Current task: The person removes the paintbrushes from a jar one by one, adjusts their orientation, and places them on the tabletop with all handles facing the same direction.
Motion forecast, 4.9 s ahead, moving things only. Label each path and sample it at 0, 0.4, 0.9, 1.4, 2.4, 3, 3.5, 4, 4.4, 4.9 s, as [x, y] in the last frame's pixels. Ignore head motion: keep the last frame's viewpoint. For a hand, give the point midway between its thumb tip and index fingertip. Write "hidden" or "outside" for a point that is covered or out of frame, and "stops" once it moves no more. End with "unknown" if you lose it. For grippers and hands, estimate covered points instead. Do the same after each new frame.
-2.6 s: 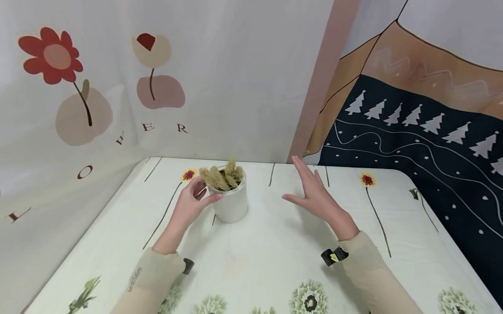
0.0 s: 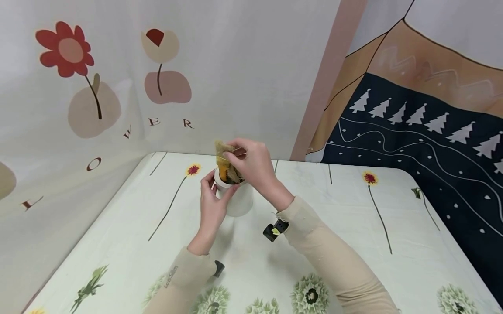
wide paintbrush with orange handle: [224, 171] [224, 168] [226, 165] [228, 162] [233, 151] [236, 146] [242, 141] [250, 137] [257, 135] [266, 133]
right hand: [217, 151] [220, 147] [225, 144] [229, 140] [238, 131] [244, 125] [250, 120] [259, 115] [266, 114] [276, 111]

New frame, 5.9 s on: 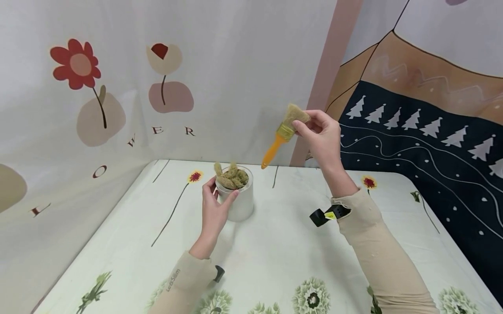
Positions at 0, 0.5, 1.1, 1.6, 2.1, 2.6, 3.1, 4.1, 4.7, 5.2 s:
wide paintbrush with orange handle: [281, 139] [282, 143] [285, 153] [287, 166] [284, 181] [283, 191] [281, 196] [280, 204] stops
right hand: [290, 118] [290, 123] [292, 132] [291, 143] [286, 156] [282, 165] [279, 172] [277, 181] stops

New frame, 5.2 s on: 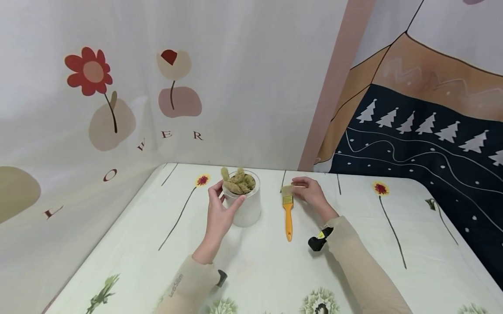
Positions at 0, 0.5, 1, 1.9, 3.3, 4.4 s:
right hand: [286, 184] [286, 185] [289, 183] [286, 184] [280, 188] [265, 182]

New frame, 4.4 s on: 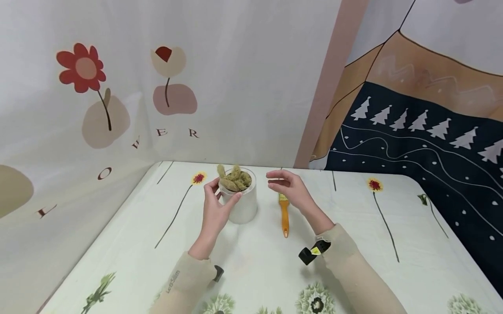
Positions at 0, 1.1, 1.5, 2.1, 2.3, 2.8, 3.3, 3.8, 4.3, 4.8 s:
right hand: [262, 180] [243, 167] [235, 168] [230, 169] [229, 169] [230, 174] [230, 173] [231, 173] [220, 173] [219, 170]

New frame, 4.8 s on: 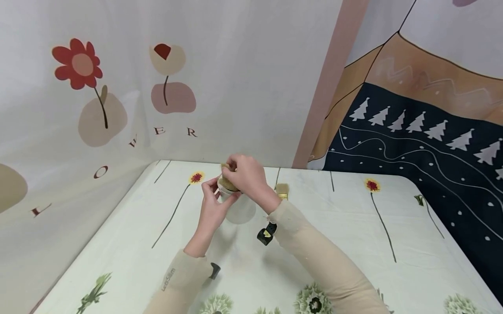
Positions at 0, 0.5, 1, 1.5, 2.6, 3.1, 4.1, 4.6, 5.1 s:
paintbrush with orange handle: hidden [228, 169] [238, 157] [259, 150] [294, 158] [302, 163] [305, 178] [305, 186] [304, 194]
right hand: [218, 169] [223, 155] [242, 137] [270, 124] [302, 128] [306, 136] [307, 151] [304, 160] [301, 168]

